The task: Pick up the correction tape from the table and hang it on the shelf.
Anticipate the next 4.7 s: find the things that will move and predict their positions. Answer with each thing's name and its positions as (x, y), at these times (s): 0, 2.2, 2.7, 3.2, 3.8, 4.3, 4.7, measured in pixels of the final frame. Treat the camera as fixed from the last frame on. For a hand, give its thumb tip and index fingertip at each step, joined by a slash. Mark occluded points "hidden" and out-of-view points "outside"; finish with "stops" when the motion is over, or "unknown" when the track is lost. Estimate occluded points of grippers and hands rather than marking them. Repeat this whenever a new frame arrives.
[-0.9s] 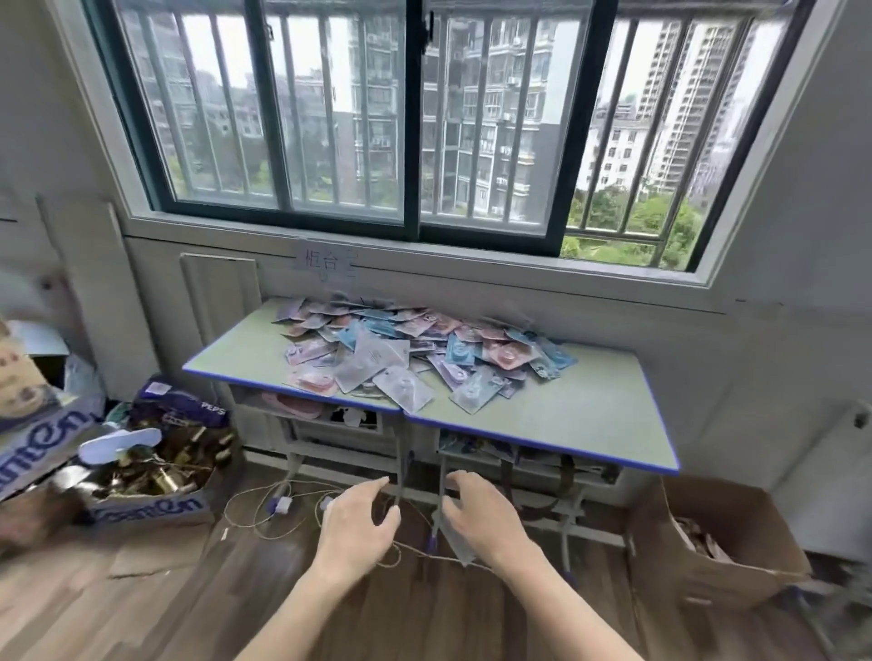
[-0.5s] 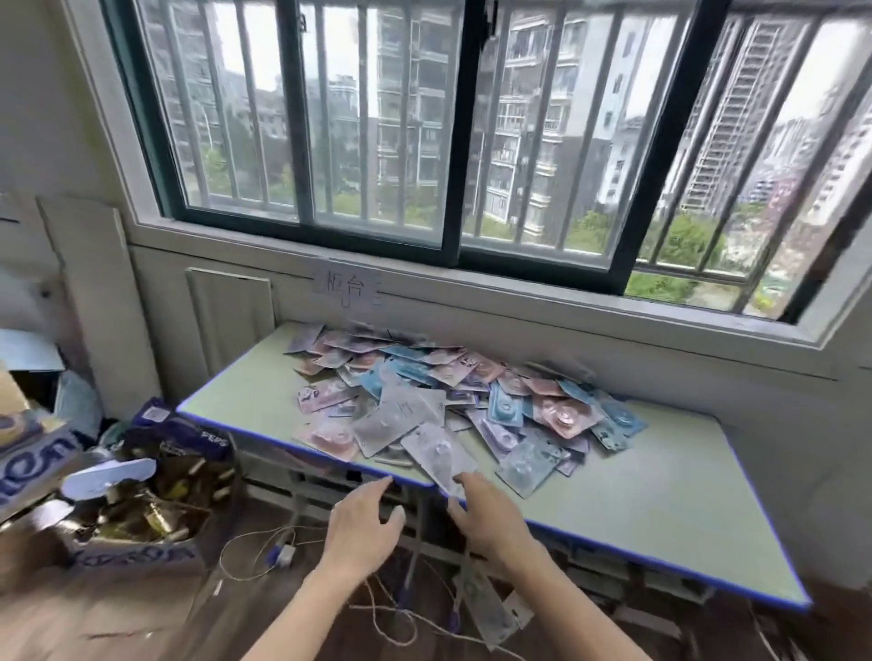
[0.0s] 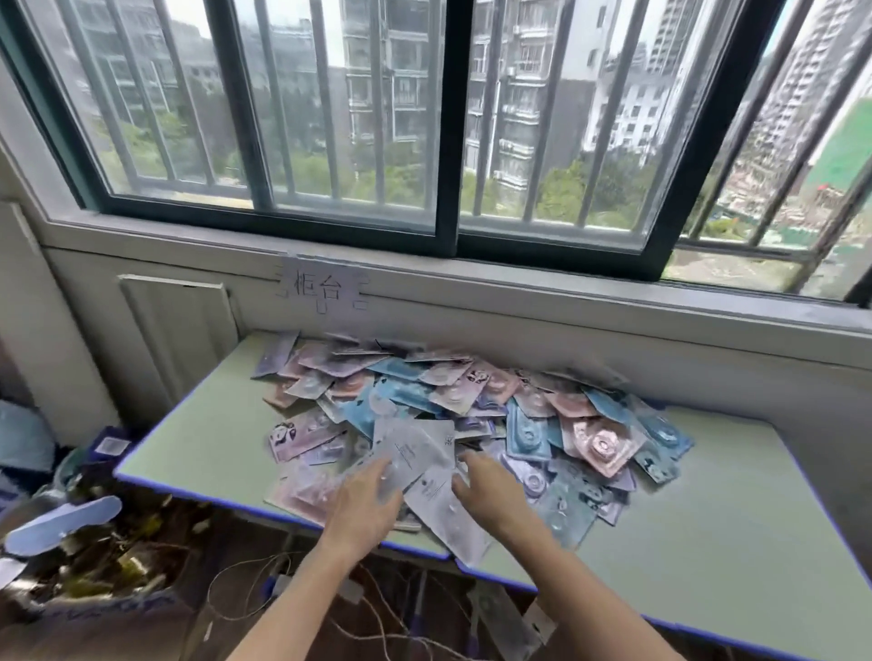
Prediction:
pink panda correction tape pack: (462, 388) (327, 349) (317, 347) (346, 339) (348, 320) (370, 335) (413, 350)
mint green panda correction tape pack: hidden (391, 339) (391, 340) (378, 313) (354, 331) (359, 349) (394, 367)
white correction tape pack: (398, 461) (398, 461) (398, 461) (398, 461) (393, 473) (392, 481) (442, 453)
left hand: (398, 489)/(390, 457) (328, 329)/(324, 335) (318, 313)/(316, 333) (339, 312)/(343, 331) (351, 313)/(351, 318) (362, 330)/(353, 335) (398, 348)/(394, 346)
right hand: (455, 473)/(459, 459) (419, 336)/(415, 335) (414, 349)/(412, 350) (390, 348)/(388, 346) (419, 422)/(434, 427) (418, 454)/(423, 458) (458, 421)/(460, 425)

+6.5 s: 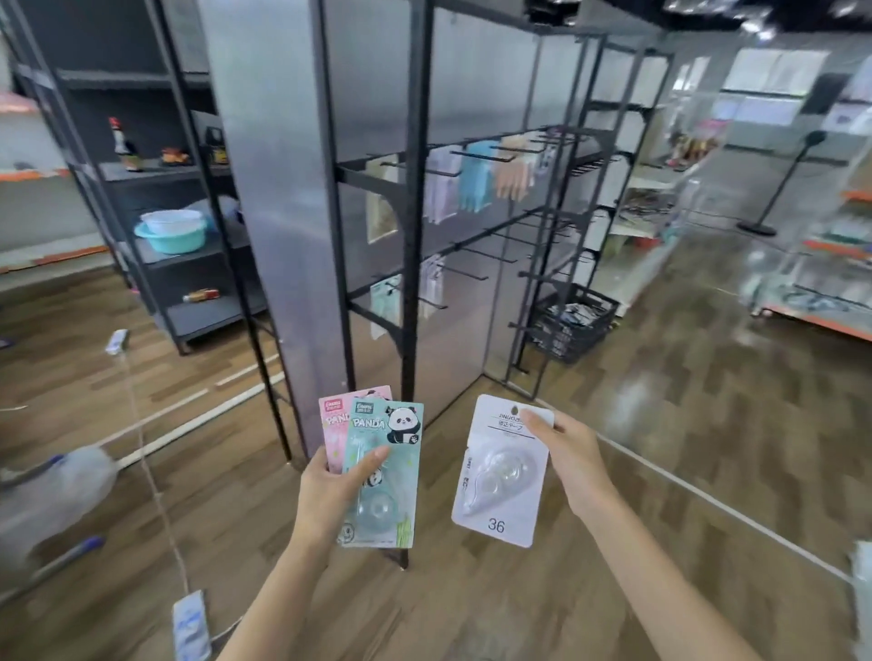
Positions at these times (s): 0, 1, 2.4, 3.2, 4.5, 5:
pink panda correction tape pack: (341, 443) (557, 275) (543, 200) (556, 203) (510, 301) (493, 307)
mint green panda correction tape pack: (380, 473) (569, 303) (536, 228) (538, 233) (481, 312) (447, 345)
white correction tape pack: (503, 470) (650, 306) (582, 168) (536, 159) (546, 156) (546, 156)
left hand: (385, 453)/(372, 449) (580, 282)/(569, 286) (550, 206)/(543, 209) (557, 208)/(546, 210) (484, 299)/(483, 307) (466, 309)/(468, 315)
right hand: (523, 414)/(518, 419) (664, 278)/(658, 282) (582, 140)/(577, 143) (544, 139)/(546, 138) (491, 269)/(492, 271) (453, 300)/(452, 304)

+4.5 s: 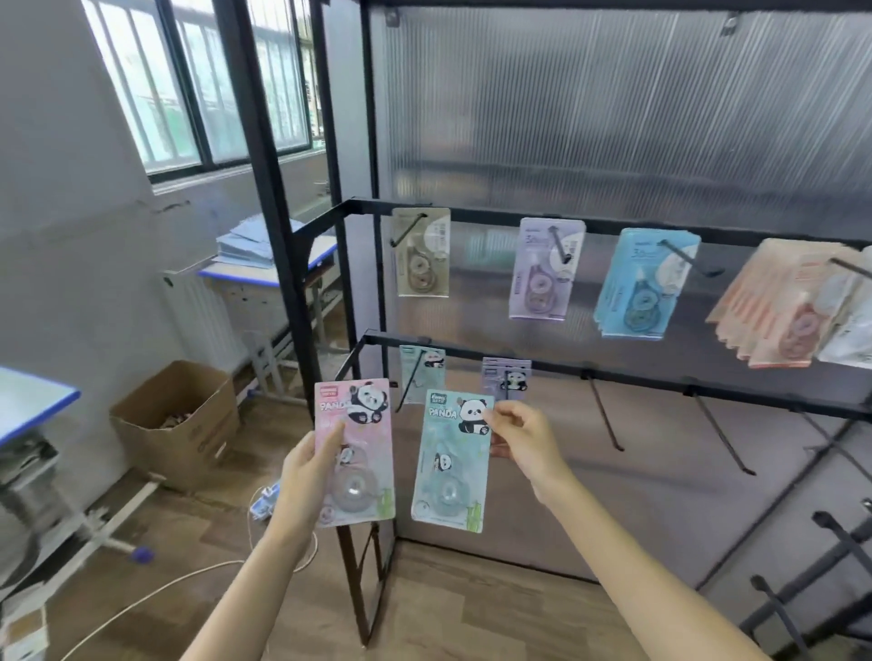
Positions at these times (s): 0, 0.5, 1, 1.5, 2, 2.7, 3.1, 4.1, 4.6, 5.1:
pink panda correction tape pack: (354, 452) (324, 443) (354, 421) (372, 418) (476, 439) (617, 506) (604, 488) (580, 392) (580, 392) hidden
mint green panda correction tape pack: (454, 461) (402, 462) (422, 391) (427, 376) stops
left hand: (342, 422)/(357, 434) (306, 412)/(324, 425) (341, 380)/(353, 404) (360, 383)/(375, 391) (473, 404)/(481, 420) (528, 425)/(517, 399) (523, 440)/(514, 402) (507, 440)/(495, 408) (289, 525)/(252, 520) (24, 593)/outside
right hand: (485, 414)/(481, 417) (422, 414)/(419, 417) (441, 376)/(440, 387) (450, 371)/(444, 376) (516, 392)/(502, 400) (658, 468)/(646, 474) (642, 454)/(636, 464) (565, 397)/(554, 388) (329, 492)/(311, 461) (114, 580)/(112, 554)

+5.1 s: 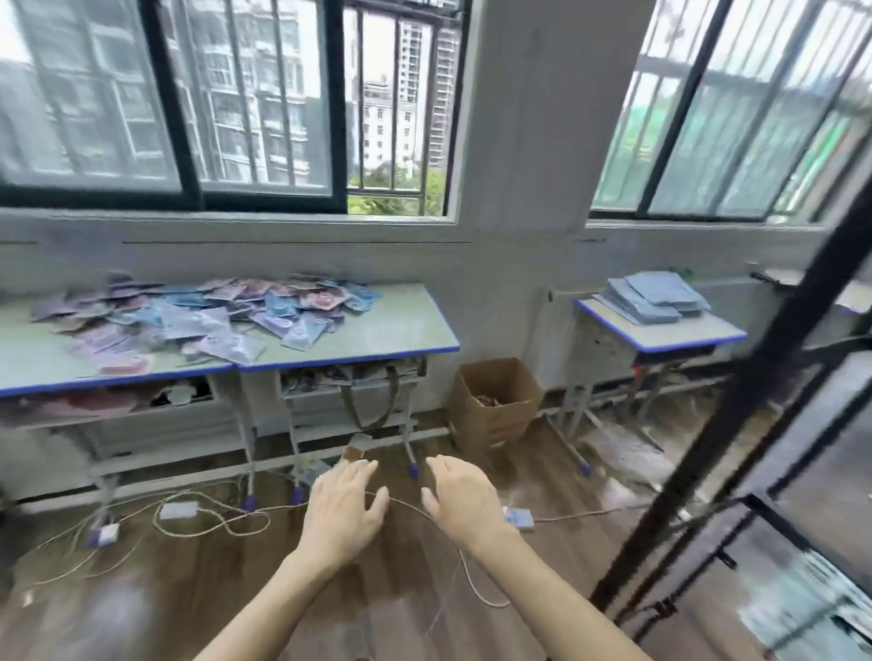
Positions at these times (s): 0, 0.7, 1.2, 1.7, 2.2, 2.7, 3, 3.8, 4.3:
pink panda correction tape pack: hidden (230, 298) (230, 298) (230, 298) (230, 298) (227, 297) (229, 301) (124, 277) (67, 295)
left hand: (384, 488)/(371, 472) (292, 382)/(278, 389) (285, 339)/(273, 335) (238, 314)/(229, 312) (193, 288)/(187, 286) (188, 280)/(182, 277) (184, 278)/(179, 276) (111, 250)/(114, 252) (51, 266)/(58, 275)
right hand: (417, 526)/(426, 502) (316, 376)/(317, 370) (307, 330)/(307, 328) (264, 309)/(266, 308) (226, 283)/(230, 287) (228, 278)/(240, 284) (240, 287)/(238, 280) (155, 256)/(156, 254) (135, 279)/(137, 284)

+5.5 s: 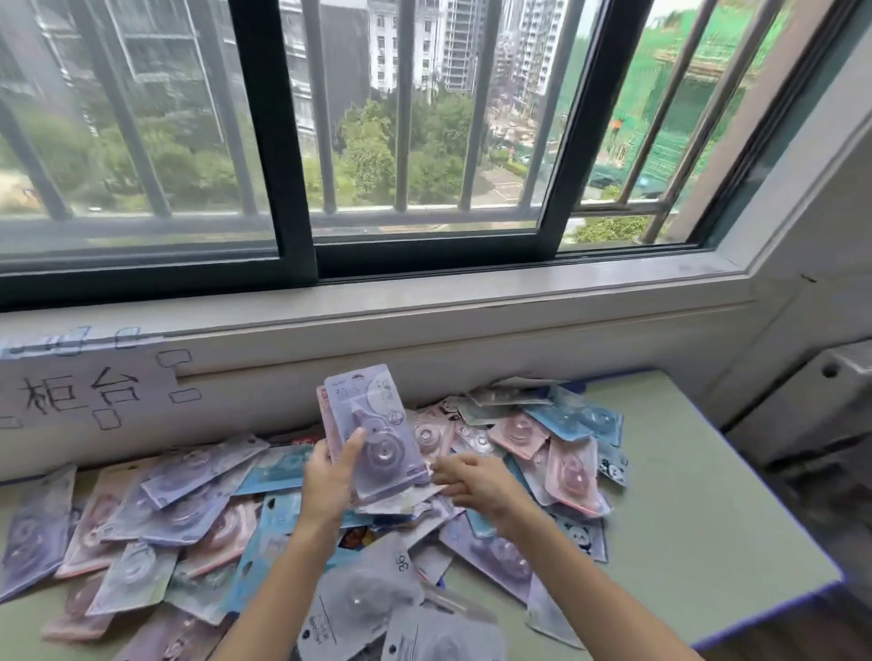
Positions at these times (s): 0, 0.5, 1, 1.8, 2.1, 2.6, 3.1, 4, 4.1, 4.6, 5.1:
pink panda correction tape pack: (331, 429) (389, 442) (428, 449) (688, 584) outside hidden hidden hidden hidden hidden hidden
purple correction tape pack: (376, 432) (458, 444) (504, 461) outside outside hidden hidden hidden hidden hidden hidden
peach correction tape pack: (572, 473) (572, 473) (600, 493) outside outside hidden hidden hidden hidden hidden hidden
left hand: (364, 430)/(363, 431) (454, 440)/(434, 451) (503, 458)/(484, 459) outside outside unknown
right hand: (434, 459)/(432, 472) (569, 463)/(614, 477) (594, 504)/(590, 504) outside outside unknown

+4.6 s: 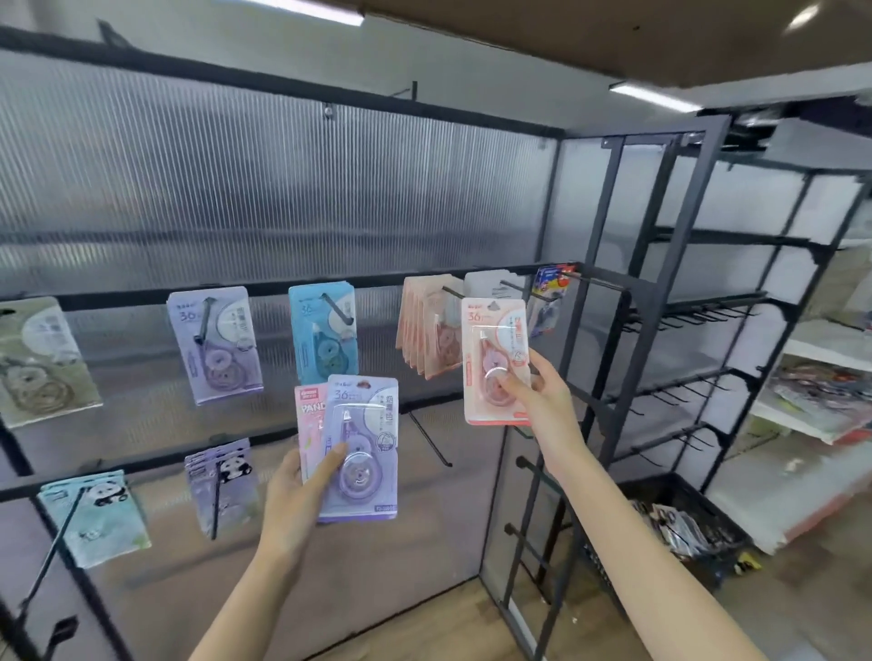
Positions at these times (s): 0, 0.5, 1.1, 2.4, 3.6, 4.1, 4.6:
pink panda correction tape pack: (312, 439) (314, 455) (244, 482) (26, 542) (264, 504) (363, 562) (358, 554)
purple correction tape pack: (360, 448) (362, 458) (303, 483) (209, 370) (216, 346) stops
peach correction tape pack: (496, 361) (458, 340) (444, 327) stops
left hand: (344, 447)/(340, 443) (348, 462)/(349, 457) (288, 487)/(278, 481) (2, 538)/(25, 542) (230, 511)/(231, 506) (245, 536)/(233, 504) (239, 529)/(226, 494)
right hand: (497, 370)/(511, 345) (463, 350)/(466, 329) (362, 412)/(361, 410) (231, 330)/(231, 339) (304, 446)/(294, 453) (381, 509)/(376, 518) (373, 497)/(368, 506)

